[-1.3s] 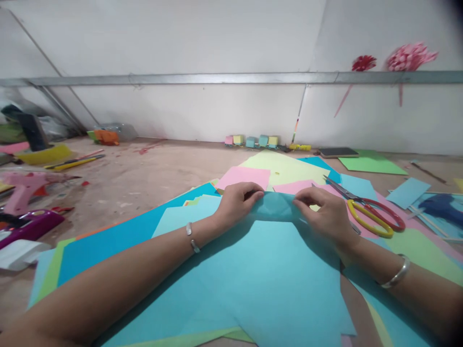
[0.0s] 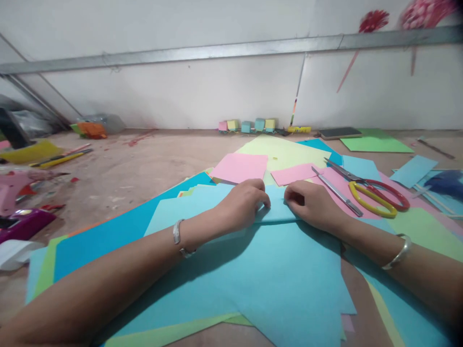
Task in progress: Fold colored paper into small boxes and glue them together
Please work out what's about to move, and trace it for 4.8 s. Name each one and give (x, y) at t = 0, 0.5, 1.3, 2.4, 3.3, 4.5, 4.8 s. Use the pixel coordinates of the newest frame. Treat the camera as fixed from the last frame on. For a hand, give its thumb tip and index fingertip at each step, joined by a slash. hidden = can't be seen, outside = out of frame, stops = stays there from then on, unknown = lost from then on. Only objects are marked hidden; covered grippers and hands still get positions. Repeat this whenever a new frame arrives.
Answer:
light blue paper square: (276, 209) (279, 210) (281, 210) (281, 213) (271, 212) (275, 200) (273, 220)
left hand: (252, 207)/(269, 209) (274, 201)/(269, 204) (277, 217)/(272, 209) (269, 227)/(284, 208) (235, 224)/(254, 187) (257, 188)/(262, 196) (254, 201)/(253, 216)
right hand: (293, 200)/(288, 202) (292, 200)/(288, 203) (294, 200)/(289, 203) (330, 241)/(329, 256) (300, 230)/(286, 222) (311, 196)/(282, 186) (292, 204)/(277, 214)

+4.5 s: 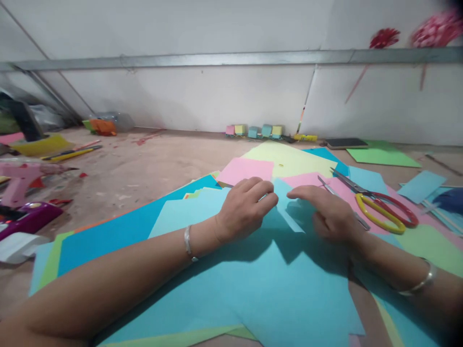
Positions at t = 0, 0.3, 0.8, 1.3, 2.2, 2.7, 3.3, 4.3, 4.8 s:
light blue paper square: (282, 208) (278, 229) (292, 232) (270, 226) (276, 226) (277, 224) (277, 223) (279, 221) (280, 220)
left hand: (265, 195)/(269, 203) (260, 208)/(258, 223) (297, 268)/(271, 251) (267, 266)/(276, 256) (267, 270)/(275, 253) (268, 270)/(275, 256) (274, 278)/(270, 266) (278, 306)/(280, 246) (295, 316)/(290, 242)
right hand: (319, 207)/(290, 195) (299, 214)/(283, 222) (298, 221)/(280, 224) (309, 236)/(299, 239) (285, 229)/(302, 237) (284, 228)/(300, 237) (284, 228)/(297, 236) (308, 216)/(298, 215) (316, 250)/(295, 244)

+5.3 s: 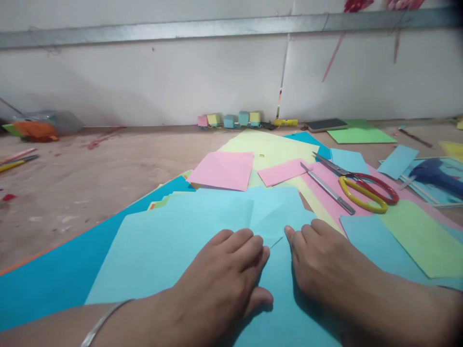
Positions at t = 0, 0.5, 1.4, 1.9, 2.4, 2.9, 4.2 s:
light blue paper square: (258, 221) (256, 226) (260, 222) (260, 221) (263, 226) (263, 227) (271, 229)
left hand: (269, 293)/(266, 262) (266, 291)/(260, 259) (258, 288)/(251, 241) (258, 289)/(248, 252) (261, 288)/(257, 254) (260, 285)/(258, 256) (264, 298)/(262, 256)
right hand: (302, 249)/(292, 245) (290, 266)/(274, 251) (305, 228)/(285, 223) (284, 236)/(274, 245) (281, 227)/(279, 230) (280, 228)/(282, 238) (306, 266)/(285, 246)

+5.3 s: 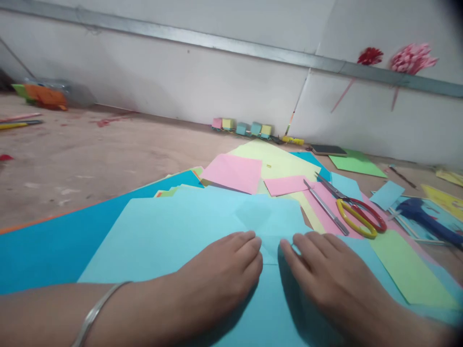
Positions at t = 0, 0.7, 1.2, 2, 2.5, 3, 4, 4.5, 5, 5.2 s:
light blue paper square: (268, 234) (269, 250) (269, 249) (270, 248) (270, 246) (272, 247) (272, 249) (273, 249) stops
left hand: (258, 269)/(260, 260) (251, 283)/(254, 274) (256, 303)/(259, 274) (259, 303)/(263, 276) (257, 306)/(257, 282) (256, 306)/(255, 281) (256, 319)/(259, 279) (266, 343)/(267, 275) (265, 343)/(271, 266) (262, 341)/(275, 263)
right hand: (302, 261)/(284, 250) (282, 262)/(287, 272) (284, 255)/(291, 264) (284, 255)/(295, 262) (282, 291)/(266, 276) (317, 280)/(294, 247) (302, 265)/(298, 278) (303, 264)/(303, 273) (306, 291)/(281, 270) (324, 312)/(289, 282)

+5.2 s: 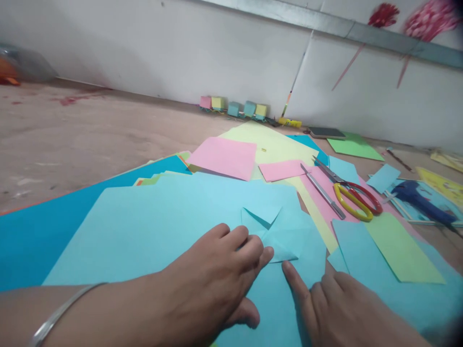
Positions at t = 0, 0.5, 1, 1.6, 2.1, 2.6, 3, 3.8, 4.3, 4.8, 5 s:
light blue paper square: (271, 235) (272, 235) (271, 237) (269, 236) (269, 230) (266, 222) (267, 223) (262, 229) (264, 229) (262, 226) (261, 225)
left hand: (256, 327)/(269, 251) (254, 324)/(269, 252) (253, 331)/(259, 260) (248, 331)/(246, 272) (254, 267)/(255, 241) (251, 264)/(249, 245) (253, 290)/(263, 249) (252, 292)/(245, 262) (255, 290)/(249, 260) (256, 290)/(251, 257) (255, 289)/(248, 258)
right hand: (319, 296)/(284, 268) (316, 294)/(287, 263) (302, 285)/(276, 258) (301, 267)/(271, 239) (315, 252)/(289, 232) (307, 248)/(305, 266) (311, 261)/(298, 252) (293, 248)/(280, 250) (278, 238)/(288, 244) (275, 228)/(285, 236) (275, 228)/(285, 237)

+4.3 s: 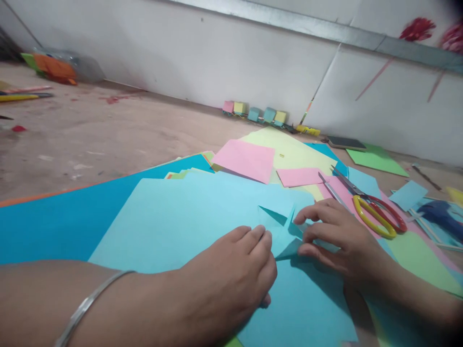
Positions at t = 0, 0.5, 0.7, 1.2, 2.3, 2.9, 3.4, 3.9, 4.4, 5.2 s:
left hand: (272, 292)/(266, 261) (273, 291)/(269, 259) (272, 291)/(265, 259) (269, 289)/(257, 275) (267, 306)/(270, 258) (272, 311)/(275, 258) (269, 297)/(265, 265) (288, 288)/(272, 267) (277, 298)/(280, 261) (316, 344)/(297, 268)
right hand: (299, 243)/(308, 250) (294, 233)/(303, 243) (293, 233)/(303, 243) (292, 232)/(301, 242) (295, 245)/(314, 238) (299, 247)/(312, 239) (312, 234)/(312, 234) (308, 224)/(310, 226) (297, 236)/(292, 223) (294, 224)/(296, 215)

